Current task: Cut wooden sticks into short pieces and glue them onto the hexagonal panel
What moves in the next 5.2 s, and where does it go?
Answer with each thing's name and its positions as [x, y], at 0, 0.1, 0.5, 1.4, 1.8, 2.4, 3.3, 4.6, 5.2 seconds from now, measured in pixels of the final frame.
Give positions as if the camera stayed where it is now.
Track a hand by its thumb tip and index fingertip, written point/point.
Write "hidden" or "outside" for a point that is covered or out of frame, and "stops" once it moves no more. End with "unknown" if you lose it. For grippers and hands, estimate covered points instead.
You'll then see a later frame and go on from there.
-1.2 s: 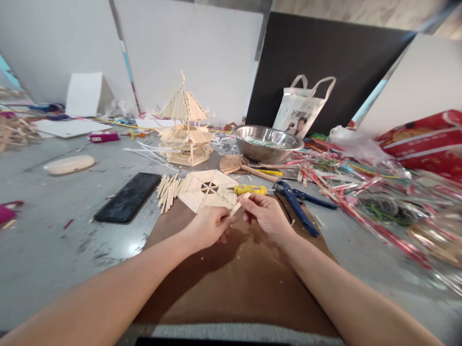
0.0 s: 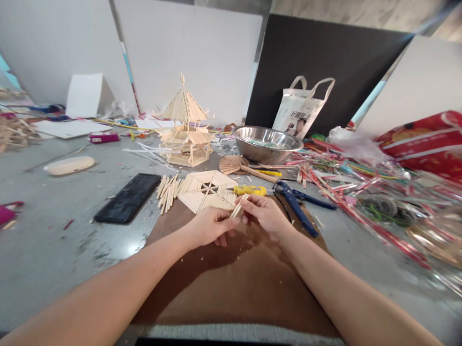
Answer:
small bunch of wooden sticks: [239, 207] [238, 207] [238, 208] [239, 209] [239, 209] [240, 208] [221, 188] [215, 186] [216, 186]
left hand: [241, 221]/[237, 230] [242, 221]/[239, 229] [242, 223]/[238, 233] [242, 225]/[241, 231] [242, 228]/[244, 228] [241, 225]/[243, 228] [225, 205]/[225, 207] [222, 200]/[221, 202] [224, 200]/[220, 205]
right hand: [240, 200]/[237, 205] [240, 201]/[236, 206] [239, 202]/[238, 209] [240, 201]/[237, 207] [242, 199]/[238, 205] [243, 199]/[238, 203] [256, 200]/[262, 206] [242, 207]/[241, 195] [245, 206]/[243, 196]

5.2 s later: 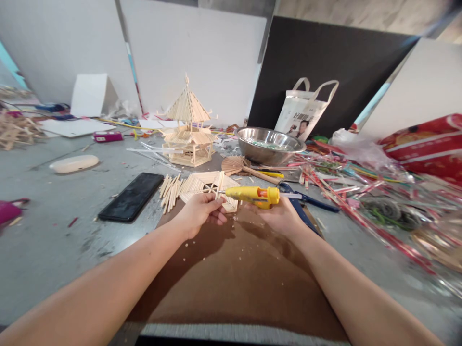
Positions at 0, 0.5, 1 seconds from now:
yellow hot glue gun: [258, 195] [259, 194] [269, 182]
right hand: [248, 206]/[246, 197] [248, 204]/[247, 195] [261, 191]/[263, 192]

